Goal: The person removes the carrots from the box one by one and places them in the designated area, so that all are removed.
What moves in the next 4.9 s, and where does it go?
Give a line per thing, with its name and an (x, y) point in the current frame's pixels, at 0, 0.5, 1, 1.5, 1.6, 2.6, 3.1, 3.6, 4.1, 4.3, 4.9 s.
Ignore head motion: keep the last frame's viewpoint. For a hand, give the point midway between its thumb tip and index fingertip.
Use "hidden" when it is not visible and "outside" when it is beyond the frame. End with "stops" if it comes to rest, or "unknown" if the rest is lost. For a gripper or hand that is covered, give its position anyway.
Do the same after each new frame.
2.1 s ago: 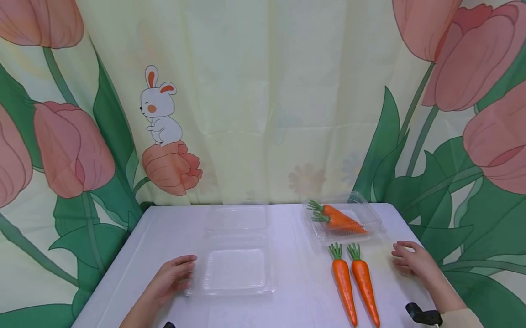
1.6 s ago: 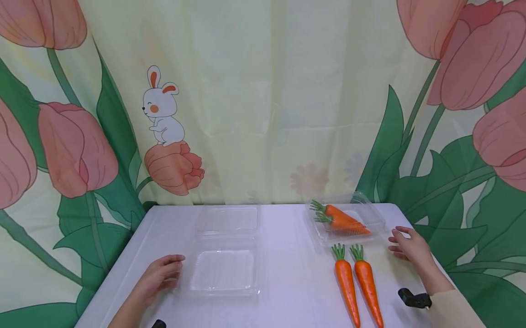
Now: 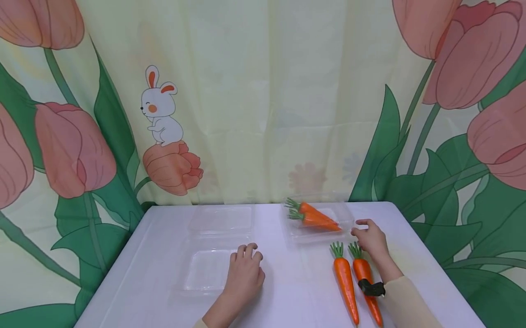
clear plastic clamshell box: (215, 261) (201, 261) (191, 261) stops
clear plastic clamshell box: (321, 223) (309, 224) (299, 226) (289, 230) (288, 233) (285, 245) stops
left hand: (262, 267) (247, 266) (237, 266) (257, 257) (255, 255) (252, 264) (251, 265) (251, 265) (250, 265) (250, 266) (243, 259)
right hand: (361, 228) (348, 230) (339, 236) (331, 243) (329, 247) (328, 258) (327, 261) stops

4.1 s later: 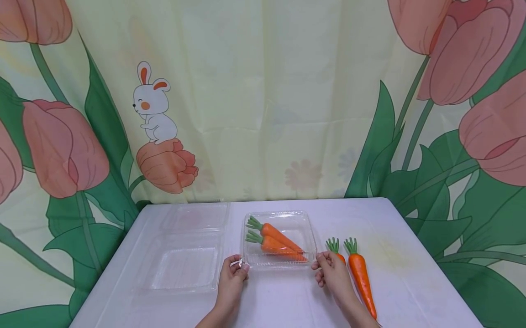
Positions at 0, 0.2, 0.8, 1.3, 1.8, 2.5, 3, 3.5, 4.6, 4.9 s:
clear plastic clamshell box: (279, 241) (278, 242) (279, 240) (279, 240) (281, 243) (281, 247) (281, 250) (281, 254) (283, 259) (283, 258)
left hand: (247, 262) (247, 263) (240, 256) (241, 248) (244, 252) (243, 260) (243, 264) (243, 269) stops
right hand: (321, 257) (321, 257) (320, 256) (322, 256) (325, 244) (326, 213) (325, 204) (321, 206) (311, 220) (299, 228)

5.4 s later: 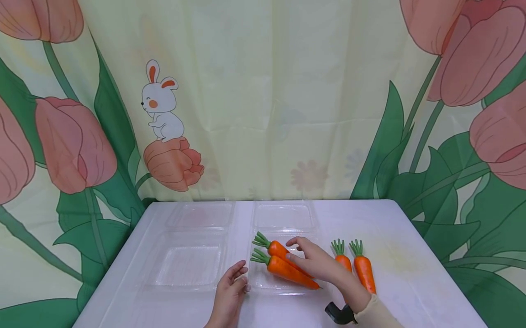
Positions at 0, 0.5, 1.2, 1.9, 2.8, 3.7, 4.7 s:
orange carrot with green top: (288, 271) (286, 271) (287, 271) (288, 264) (290, 263) (299, 254) (319, 250)
right hand: (289, 255) (285, 271) (284, 274) (285, 268) (290, 268) (298, 252) (322, 242)

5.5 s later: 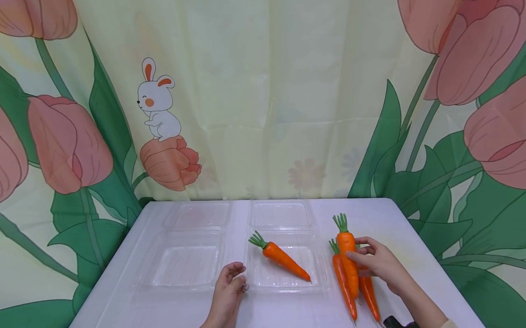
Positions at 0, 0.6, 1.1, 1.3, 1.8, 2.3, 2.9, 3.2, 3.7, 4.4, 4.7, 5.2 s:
orange carrot with green top: (349, 259) (372, 268) (381, 277) (382, 278) stops
right hand: (353, 248) (377, 259) (386, 270) (387, 272) (388, 275) (389, 270) (383, 258) (374, 251) (352, 246) (323, 239) (309, 241) (292, 248)

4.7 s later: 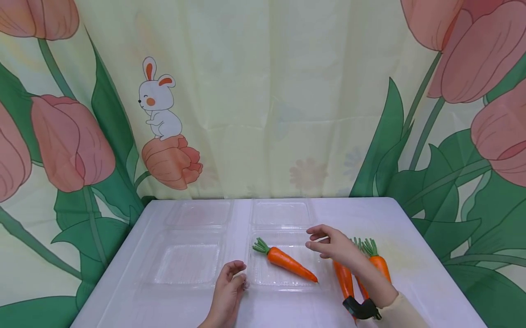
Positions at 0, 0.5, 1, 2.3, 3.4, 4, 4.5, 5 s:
orange carrot with green top: (288, 262) (288, 262) (287, 262) (287, 263) (287, 258) (293, 256) (298, 255) (310, 255)
right hand: (309, 240) (293, 247) (282, 257) (280, 259) (282, 254) (289, 247) (296, 245) (308, 244)

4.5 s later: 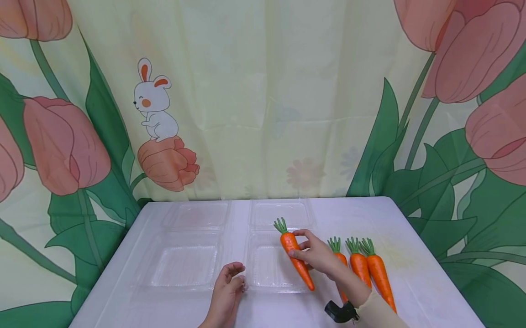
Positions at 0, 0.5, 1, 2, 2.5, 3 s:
orange carrot with green top: (296, 255) (308, 256) (321, 259) (380, 274) (395, 276) (405, 282)
right hand: (294, 245) (305, 244) (320, 246) (379, 256) (395, 260) (405, 266)

